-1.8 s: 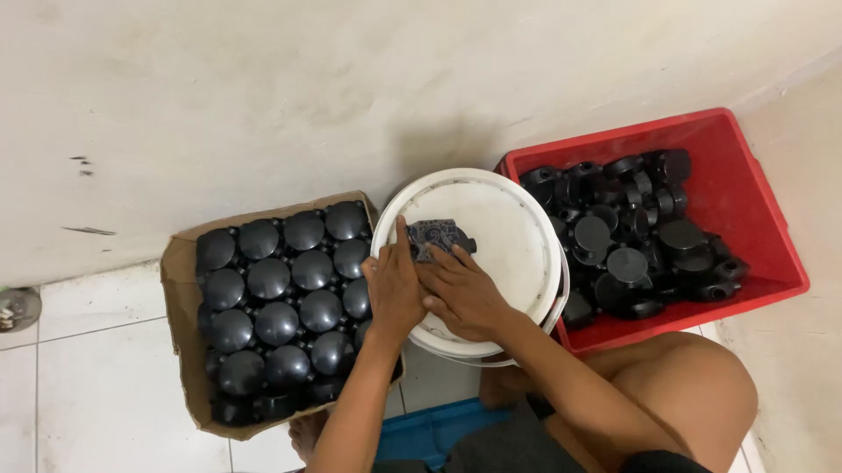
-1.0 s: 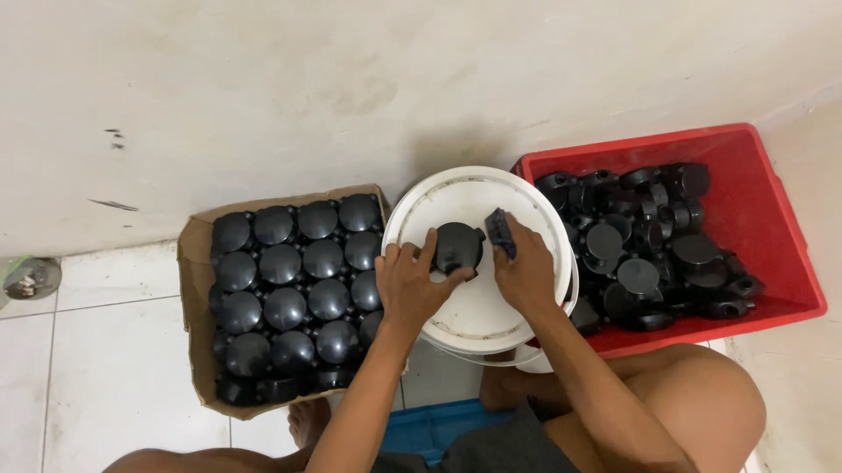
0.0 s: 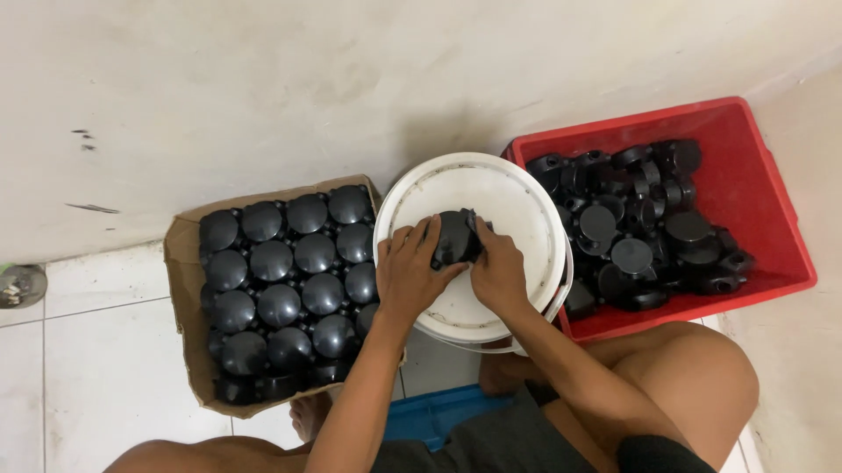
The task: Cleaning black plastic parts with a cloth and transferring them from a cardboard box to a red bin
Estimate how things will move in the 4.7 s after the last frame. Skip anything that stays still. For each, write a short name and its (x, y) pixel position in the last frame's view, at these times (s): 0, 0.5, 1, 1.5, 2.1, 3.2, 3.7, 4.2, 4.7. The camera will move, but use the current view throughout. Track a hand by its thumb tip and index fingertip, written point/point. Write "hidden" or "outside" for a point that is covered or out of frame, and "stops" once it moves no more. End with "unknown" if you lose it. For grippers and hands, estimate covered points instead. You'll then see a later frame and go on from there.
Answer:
dark blue patterned cloth: (474, 234) (504, 243) (494, 242) (491, 241) (503, 221) (495, 223) (475, 234) (474, 255) (527, 238)
round black plastic part: (454, 238) (449, 235) (452, 236) (450, 239) (447, 233) (453, 233) (448, 236) (447, 240) (422, 227)
left hand: (466, 262)/(439, 218) (472, 259)/(427, 223) (471, 259)/(437, 213) (474, 264)/(441, 211) (463, 259)/(438, 210) (463, 269)/(444, 211) (465, 267)/(437, 215) (466, 264)/(431, 222) (451, 253)/(396, 205)
right hand: (484, 254)/(478, 220) (516, 243)/(514, 231) (497, 251)/(504, 224) (476, 248)/(479, 226) (527, 210)/(526, 190) (485, 226)/(492, 213) (481, 252)/(475, 223) (476, 268)/(471, 250) (544, 217)/(535, 205)

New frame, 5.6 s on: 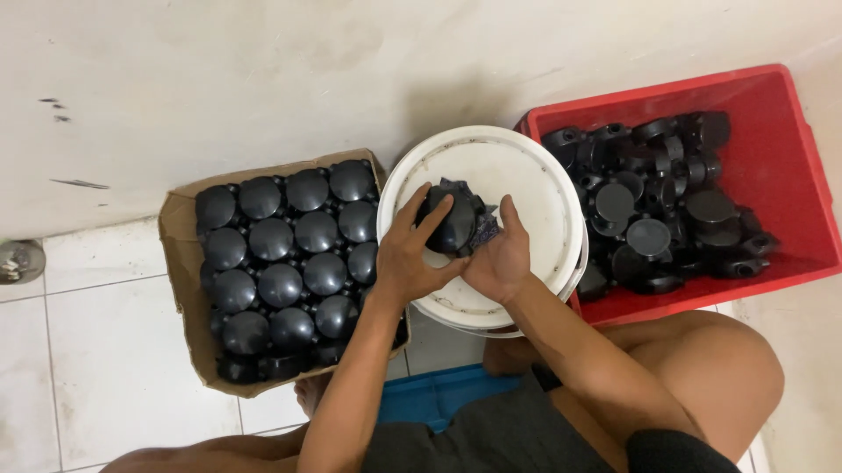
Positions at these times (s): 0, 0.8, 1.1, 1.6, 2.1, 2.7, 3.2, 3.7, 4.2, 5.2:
dark blue patterned cloth: (479, 223) (487, 247) (498, 234) (515, 222) stops
round black plastic part: (446, 218) (455, 221) (445, 222) (424, 221) (310, 221) (177, 342) (196, 349) (194, 348) (191, 341) (195, 357)
left hand: (468, 254)/(451, 196) (470, 252)/(441, 198) (462, 254)/(433, 199) (433, 254)/(404, 199) (299, 239)/(285, 225) (188, 363)/(194, 355) (194, 371)/(198, 363) (188, 372)/(194, 370) (197, 360)/(201, 358) (193, 371)/(197, 370)
right hand: (513, 181)/(452, 195) (512, 193)/(458, 218) (488, 212)/(492, 233) (461, 209)/(456, 188) (329, 212)/(329, 195) (182, 333)/(182, 319) (206, 346)/(202, 342) (205, 346)/(204, 333) (205, 337)/(187, 302) (214, 348)/(206, 348)

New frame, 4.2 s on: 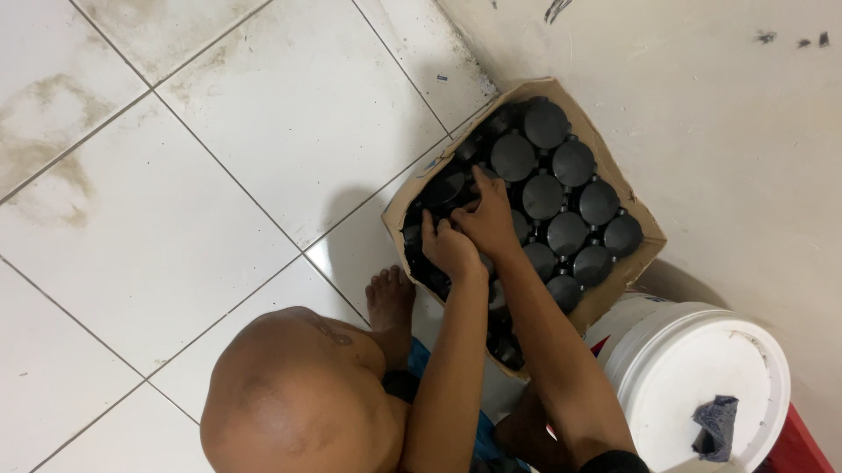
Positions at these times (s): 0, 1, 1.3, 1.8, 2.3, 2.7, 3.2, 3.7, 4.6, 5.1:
round black plastic part: (445, 194) (434, 208) (434, 209) (434, 208) (453, 202) stops
left hand: (441, 218)/(425, 209) (438, 226)/(420, 217) (432, 225)/(415, 218) (438, 221)/(415, 217) (474, 222)/(462, 209) (679, 292)/(668, 280) outside outside outside/(669, 462) outside
right hand: (462, 210)/(477, 167) (446, 218)/(441, 210) (444, 208)/(454, 186) (444, 209)/(450, 187) (494, 220)/(489, 207) (702, 300)/(696, 330) outside outside outside outside

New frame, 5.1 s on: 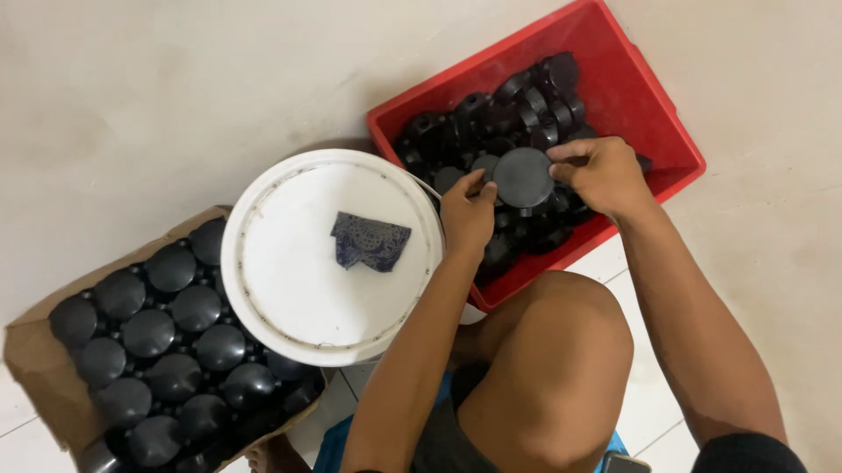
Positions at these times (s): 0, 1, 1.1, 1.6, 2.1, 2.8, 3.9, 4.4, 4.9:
dark blue patterned cloth: (370, 242) hidden hidden (366, 222) (294, 253) (294, 256) (342, 220) (330, 229) (351, 244)
round black plastic part: (522, 177) (269, 269) (275, 276) (276, 286) (264, 297) (266, 294) (281, 281) (295, 277) (290, 272)
left hand: (489, 183)/(480, 171) (257, 292)/(244, 268) (258, 299)/(251, 281) (304, 329)/(254, 265) (293, 295)/(223, 245) (311, 298)/(221, 241) (321, 303)/(236, 241) (327, 302)/(290, 247) (323, 289)/(277, 245)
right hand: (553, 168)/(547, 153) (334, 265)/(316, 240) (335, 265)/(320, 252) (384, 224)/(380, 214) (301, 344)/(278, 301) (300, 338)/(273, 279) (328, 240)/(344, 247) (318, 245)/(331, 245) (354, 245)/(352, 243)

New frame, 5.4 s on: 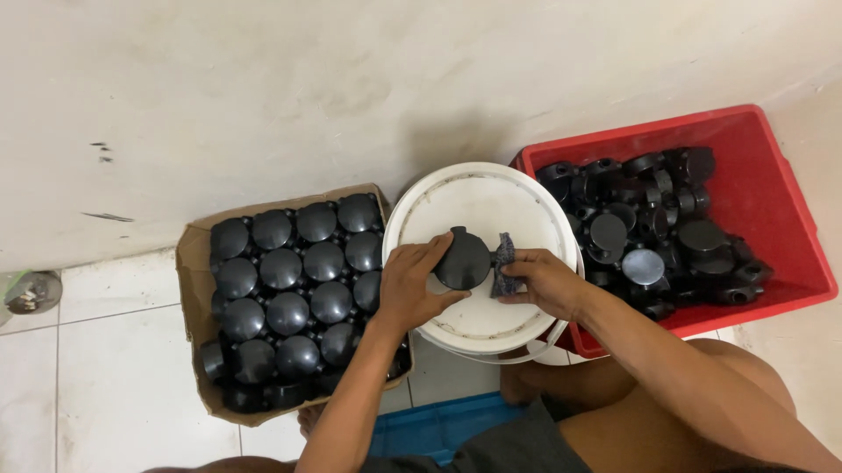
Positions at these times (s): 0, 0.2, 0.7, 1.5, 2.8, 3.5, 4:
dark blue patterned cloth: (504, 265) (498, 263) (502, 245) (487, 238) (452, 225) (503, 216) (493, 231)
round black plastic part: (462, 260) (457, 259) (464, 254) (448, 253) (441, 254) (446, 237) (452, 250)
left hand: (468, 290)/(451, 234) (464, 290)/(446, 234) (475, 283)/(452, 231) (468, 268)/(439, 237) (455, 269)/(440, 246) (455, 257)/(433, 233) (463, 274)/(451, 237)
right hand: (498, 270)/(487, 263) (487, 279)/(484, 277) (484, 230)/(486, 246) (469, 265)/(467, 253) (459, 255)/(467, 218) (529, 206)/(523, 201) (485, 255)/(498, 259)

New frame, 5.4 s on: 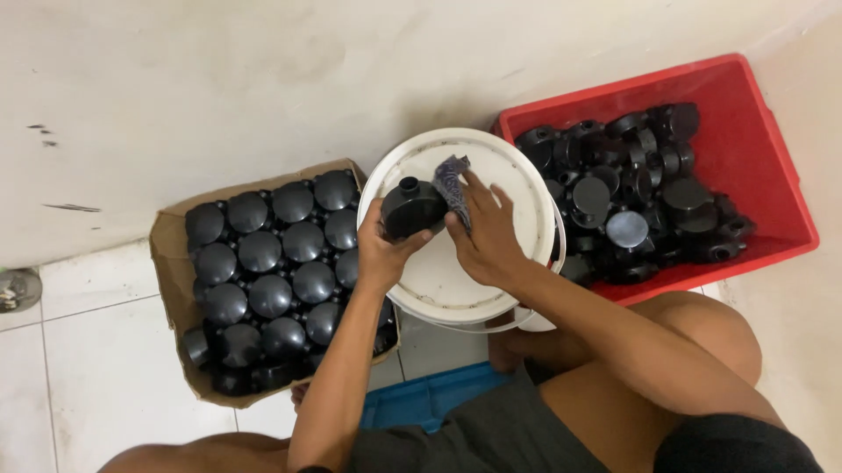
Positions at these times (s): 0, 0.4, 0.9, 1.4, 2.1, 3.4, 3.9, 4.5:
dark blue patterned cloth: (453, 187) (452, 238) (465, 186) (484, 217) (468, 184) (441, 226) stops
round black plastic part: (413, 209) (408, 205) (412, 208) (434, 221) (426, 212) (177, 292) (181, 326) (186, 333)
left hand: (436, 233)/(407, 208) (433, 220)/(402, 202) (434, 227)/(408, 201) (454, 248)/(431, 218) (435, 229)/(409, 187) (188, 336)/(200, 320) (153, 352)/(169, 331) (163, 344)/(183, 329)
right hand: (449, 215)/(448, 185) (431, 243)/(433, 250) (472, 215)/(464, 208) (458, 210)/(464, 220) (477, 195)/(492, 195) (195, 294)/(195, 277) (191, 309)/(189, 296) (202, 306)/(195, 304)

